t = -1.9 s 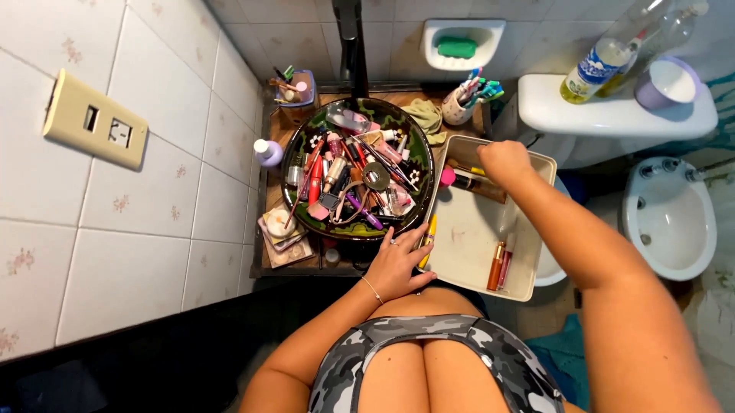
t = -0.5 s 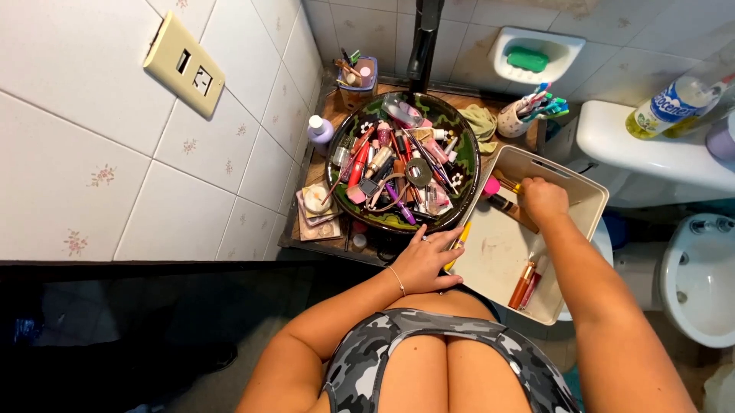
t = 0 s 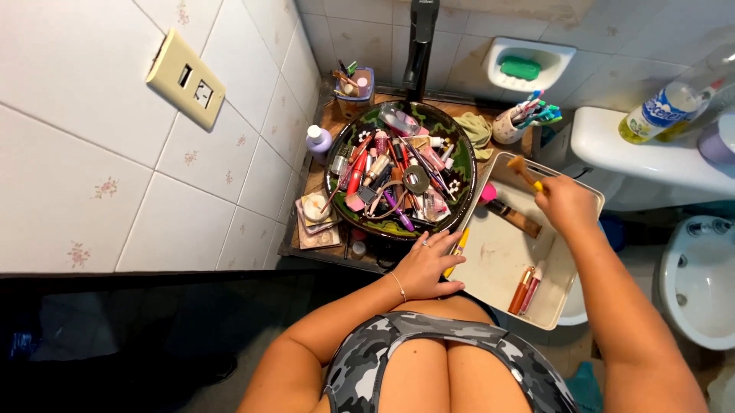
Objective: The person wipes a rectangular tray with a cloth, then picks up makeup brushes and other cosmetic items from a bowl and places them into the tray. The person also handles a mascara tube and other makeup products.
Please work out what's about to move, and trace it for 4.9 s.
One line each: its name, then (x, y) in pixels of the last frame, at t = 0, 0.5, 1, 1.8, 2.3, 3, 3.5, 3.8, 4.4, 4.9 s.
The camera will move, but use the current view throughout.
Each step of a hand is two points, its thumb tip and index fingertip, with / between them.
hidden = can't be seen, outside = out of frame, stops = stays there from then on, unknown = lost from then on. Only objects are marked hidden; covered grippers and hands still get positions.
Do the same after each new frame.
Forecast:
yellow makeup brush: (532, 180) (448, 212) (318, 65) (347, 64) (344, 77) (338, 69) stops
pale pink mascara tube: (362, 84) (362, 84) (362, 84) (362, 84) (362, 84) (362, 84) (362, 84) (362, 84) (362, 84) (357, 98)
left hand: (461, 288)/(463, 259) (461, 223)/(450, 227) (316, 60)/(314, 51) (330, 42)/(315, 22) (339, 69)/(333, 62) (341, 66)/(315, 42) (360, 79)/(354, 76) (350, 63)/(341, 49) (425, 120)/(425, 93) (365, 84)/(361, 78)
right hand: (538, 195)/(544, 189) (450, 235)/(451, 225) (545, 237)/(546, 222) (559, 243)/(561, 231) (565, 254)/(566, 243) (566, 251)/(565, 243) (591, 276)/(592, 269) (588, 263)/(589, 252) (519, 246)/(521, 236) (533, 227)/(527, 221)

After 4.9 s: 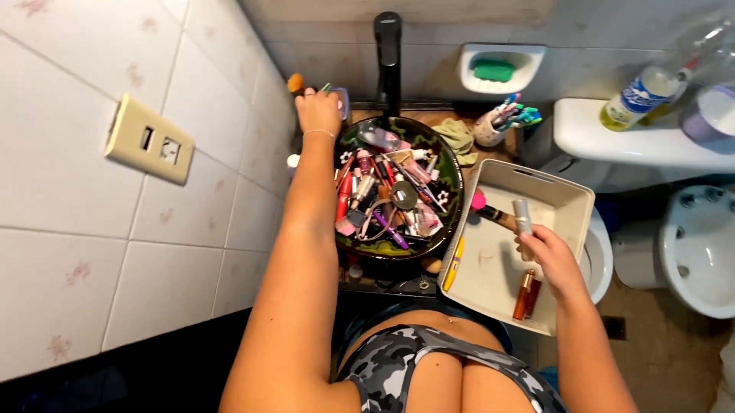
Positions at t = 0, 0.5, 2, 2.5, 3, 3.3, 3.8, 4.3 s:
beige concealer tube with silver cap: (524, 226) (541, 236) (469, 234) (509, 231) (529, 255) (605, 244) (550, 255) (530, 265)
pale pink mascara tube: (330, 129) (321, 161) (438, 254) (439, 253) (424, 263) (363, 270) (378, 271) (396, 274)
left hand: (338, 107)/(333, 102) (288, 136)/(309, 118) (434, 269)/(432, 224) (415, 279)/(415, 259) (399, 274)/(402, 257) (338, 263)/(359, 280) (353, 263)/(371, 281) (367, 264)/(378, 285)
right hand: (523, 235)/(517, 227) (543, 241)/(530, 240) (443, 244)/(445, 235) (468, 234)/(465, 219) (486, 252)/(486, 239) (550, 242)/(550, 223) (500, 257)/(502, 239) (480, 260)/(484, 243)

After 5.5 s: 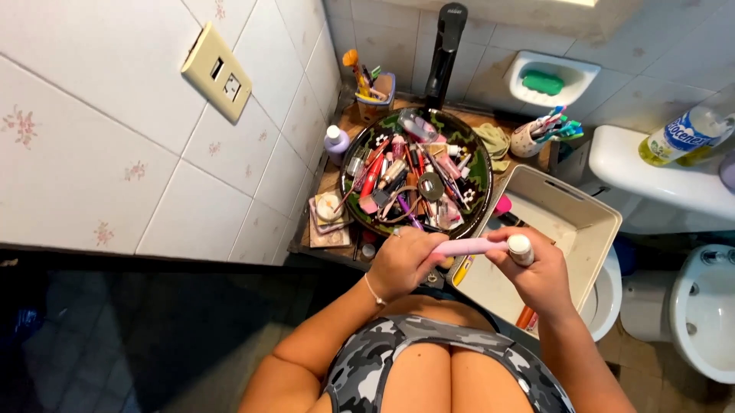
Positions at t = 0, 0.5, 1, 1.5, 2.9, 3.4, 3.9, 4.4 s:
beige concealer tube with silver cap: (520, 249) (557, 250) (590, 248) (576, 252) (510, 304) (518, 299) stops
pale pink mascara tube: (469, 247) (331, 200) (372, 219) (411, 236) (431, 254) (425, 256) (403, 263) (392, 250)
small pink cosmetic tube with black cap: hidden hidden hidden hidden hidden hidden (448, 165) (455, 198)
left hand: (444, 256)/(448, 236) (332, 220)/(338, 211) (368, 214)/(387, 222) (431, 250)/(432, 241) (443, 272)/(448, 265) (436, 274)/(442, 266) (414, 276)/(420, 270) (387, 237)/(407, 234)
right hand: (481, 251)/(489, 233) (521, 248)/(526, 227) (606, 245)/(580, 228) (572, 254)/(586, 236) (504, 292)/(520, 278) (511, 224)/(515, 225) (441, 169)/(448, 162) (454, 184)/(452, 186)

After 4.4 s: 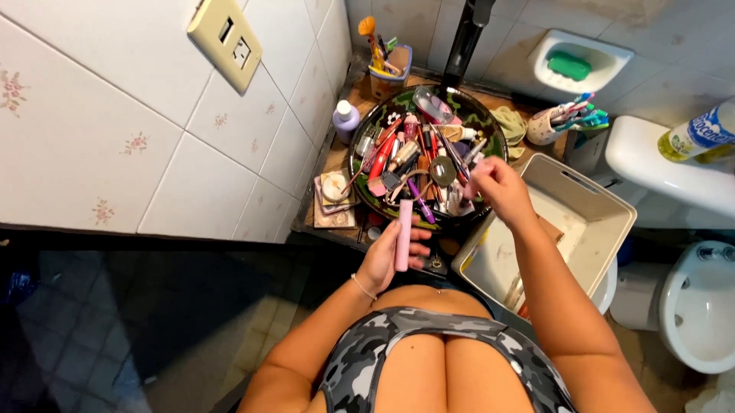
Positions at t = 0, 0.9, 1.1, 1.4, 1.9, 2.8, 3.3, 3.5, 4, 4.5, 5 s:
pale pink mascara tube: (403, 235) (463, 265) (510, 268) (592, 298) (583, 309) (551, 270) (561, 288) (549, 277) (512, 220) (547, 211) (556, 234)
small pink cosmetic tube with black cap: (473, 186) (489, 275) (493, 295) (581, 318) (574, 333) (531, 297) (537, 314) (528, 303) (489, 253) (502, 238) (508, 260)
clear pink cosmetic packet: (457, 201) (457, 201) (457, 201) (457, 201) (464, 205) (545, 256) (555, 274) (549, 270) (500, 220) (535, 206) (542, 228)
white and orange cream tube: (456, 133) (456, 133) (456, 133) (456, 133) (456, 133) (464, 131) (460, 135) (458, 131) (440, 156) (488, 205) (495, 225)
left hand: (399, 222)/(418, 219) (478, 310)/(466, 236) (495, 314)/(479, 248) (454, 262)/(456, 248) (464, 196)/(463, 191) (466, 141)/(469, 129) (455, 136)/(459, 130) (453, 134)/(461, 126) (418, 159)/(429, 159) (467, 218)/(483, 176) (475, 223)/(484, 233)
right hand: (473, 171)/(471, 172) (443, 278)/(450, 264) (510, 263)/(508, 257) (593, 291)/(590, 282) (581, 303)/(577, 294) (553, 262)/(537, 256) (554, 281)/(547, 259) (538, 274)/(536, 260) (490, 227)/(485, 214) (509, 206)/(529, 204) (519, 228)/(532, 226)

